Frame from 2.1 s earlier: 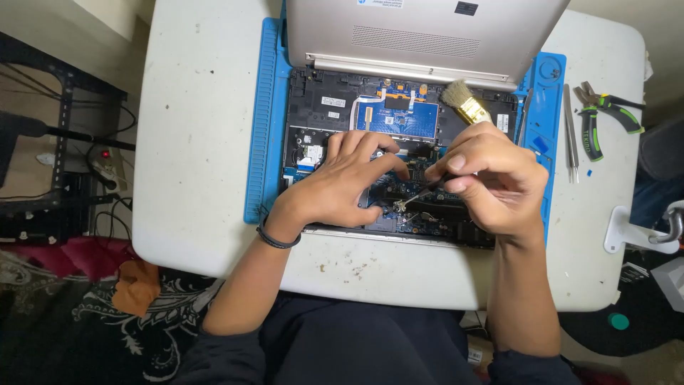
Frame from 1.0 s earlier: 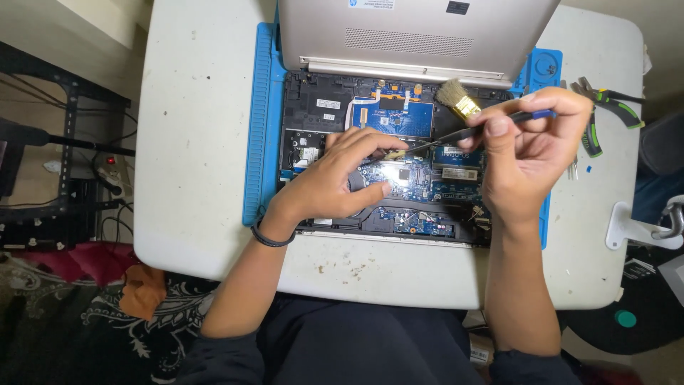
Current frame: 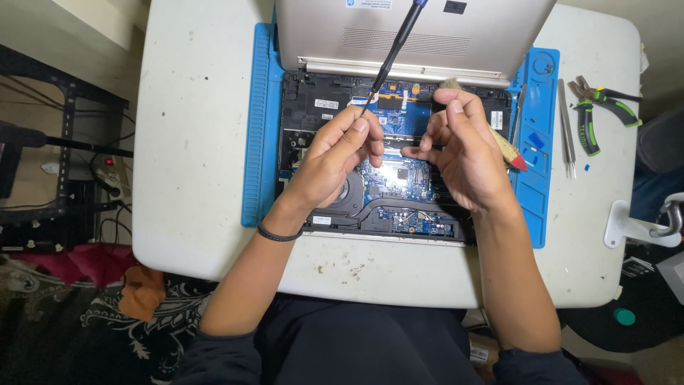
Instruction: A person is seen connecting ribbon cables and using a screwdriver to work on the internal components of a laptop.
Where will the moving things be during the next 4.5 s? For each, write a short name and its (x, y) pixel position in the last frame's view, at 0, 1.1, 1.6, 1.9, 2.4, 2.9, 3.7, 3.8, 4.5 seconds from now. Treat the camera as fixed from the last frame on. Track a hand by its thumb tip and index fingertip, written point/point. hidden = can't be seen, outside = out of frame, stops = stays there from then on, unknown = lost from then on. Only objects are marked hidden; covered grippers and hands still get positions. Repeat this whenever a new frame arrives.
black screwdriver with blue cap: (392, 53) (390, 49) (382, 43) (407, 49) (474, 141) (473, 150) (467, 150) (462, 149) (467, 139)
left hand: (365, 124)/(379, 139) (361, 114)/(379, 127) (357, 109)/(375, 121) (367, 120)/(383, 135) (374, 142)/(394, 123) (367, 149)/(377, 151) (369, 152)/(376, 152) (369, 153)/(374, 154) (372, 162)/(380, 147)
right hand: (453, 103)/(439, 100) (429, 120)/(431, 98) (440, 119)/(439, 98) (435, 118)/(461, 81) (464, 138)/(467, 143) (470, 146)/(470, 156) (455, 143)/(466, 159) (451, 144)/(461, 159) (446, 142)/(453, 146)

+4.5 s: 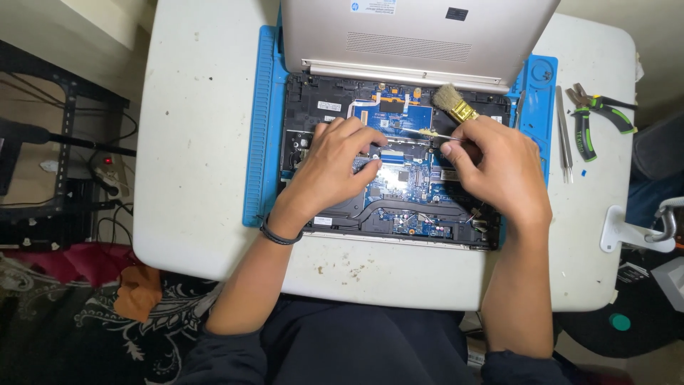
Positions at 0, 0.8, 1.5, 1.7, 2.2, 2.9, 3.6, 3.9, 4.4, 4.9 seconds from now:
black screwdriver with blue cap: (468, 142) (445, 151) (445, 157) (445, 156) (445, 156) (444, 156) (445, 156) (444, 159) (439, 163) (440, 164)
left hand: (374, 163)/(383, 149) (380, 148)/(376, 151) (373, 149)/(378, 156) (371, 149)/(379, 154) (372, 154)/(379, 157) (371, 156)/(378, 157) (370, 157)/(381, 155) (371, 157)/(380, 154) (373, 159)/(381, 154) (376, 154)/(379, 154)
right hand: (447, 145)/(454, 149) (420, 166)/(421, 161) (410, 160)/(406, 157) (406, 158)/(409, 152) (403, 151)/(396, 148) (403, 159)/(399, 153) stops

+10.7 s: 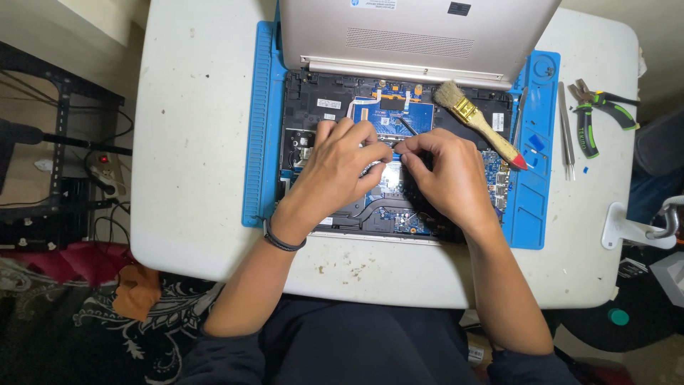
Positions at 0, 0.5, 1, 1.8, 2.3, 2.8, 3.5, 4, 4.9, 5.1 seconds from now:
left hand: (380, 164)/(383, 164) (379, 165)/(380, 154) (374, 165)/(380, 159) (375, 164)/(382, 157) (375, 161)/(384, 152) (376, 163)/(383, 157) (366, 155)/(382, 158) (374, 163)/(380, 164) (379, 157)/(385, 151) (384, 155)/(393, 130)
right hand: (408, 155)/(399, 152) (410, 157)/(403, 152) (408, 159)/(398, 156) (411, 157)/(405, 155) (413, 158)/(407, 157) (413, 159)/(404, 158) (403, 161)/(404, 160) (403, 159)/(404, 160) (440, 164)/(443, 161) (440, 161)/(446, 161)

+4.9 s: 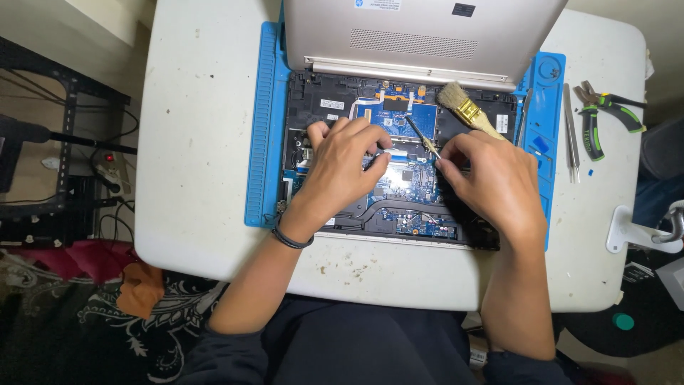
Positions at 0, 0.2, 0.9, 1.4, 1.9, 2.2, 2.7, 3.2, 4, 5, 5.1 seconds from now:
black screwdriver with blue cap: (450, 171) (451, 168) (451, 163) (452, 173) (455, 152) (456, 151) (465, 144) (471, 144) (548, 145) stops
left hand: (382, 158)/(388, 152) (387, 156)/(396, 131) (398, 158)/(407, 128) (405, 159)/(411, 146) (390, 148)/(397, 135) (390, 147)/(391, 140) (388, 151)/(384, 150) (391, 152)/(389, 152) (409, 153)/(407, 151) stops
right hand: (443, 165)/(446, 162) (443, 162)/(449, 162) (442, 156)/(448, 158) (440, 171)/(431, 156) (452, 156)/(447, 142) (455, 157)/(451, 145) (487, 140)/(493, 135) (507, 142)/(500, 135) (642, 147)/(611, 130) (641, 151)/(611, 136) (639, 151)/(609, 136)

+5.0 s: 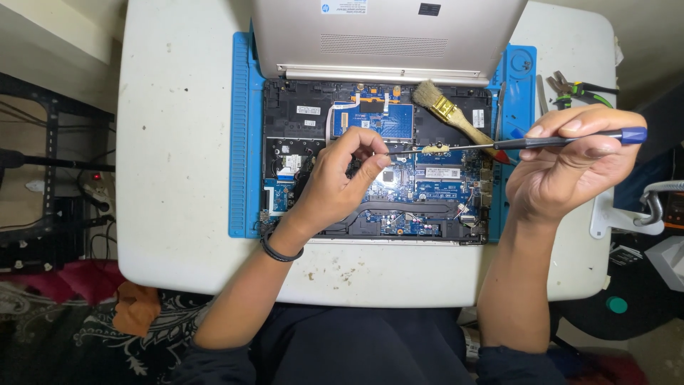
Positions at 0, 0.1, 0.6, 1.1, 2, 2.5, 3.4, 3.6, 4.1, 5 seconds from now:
black screwdriver with blue cap: (515, 143) (515, 144) (533, 167) (501, 175) (477, 183) (476, 162) (483, 162) (484, 162) (482, 167) (478, 167)
left hand: (386, 158)/(384, 156) (386, 158)/(384, 158) (399, 179)/(404, 163) (398, 187)/(404, 184) (405, 189)/(409, 184) (409, 183)/(418, 183) (404, 193)/(412, 192) stops
right hand: (604, 141)/(576, 128) (601, 141)/(574, 128) (617, 148)/(578, 148) (541, 157)/(518, 160) (510, 186)/(480, 175) (509, 151)/(504, 134) (535, 142)/(528, 132) (510, 154)/(537, 134) (499, 161)/(531, 137) (518, 153)/(521, 139)

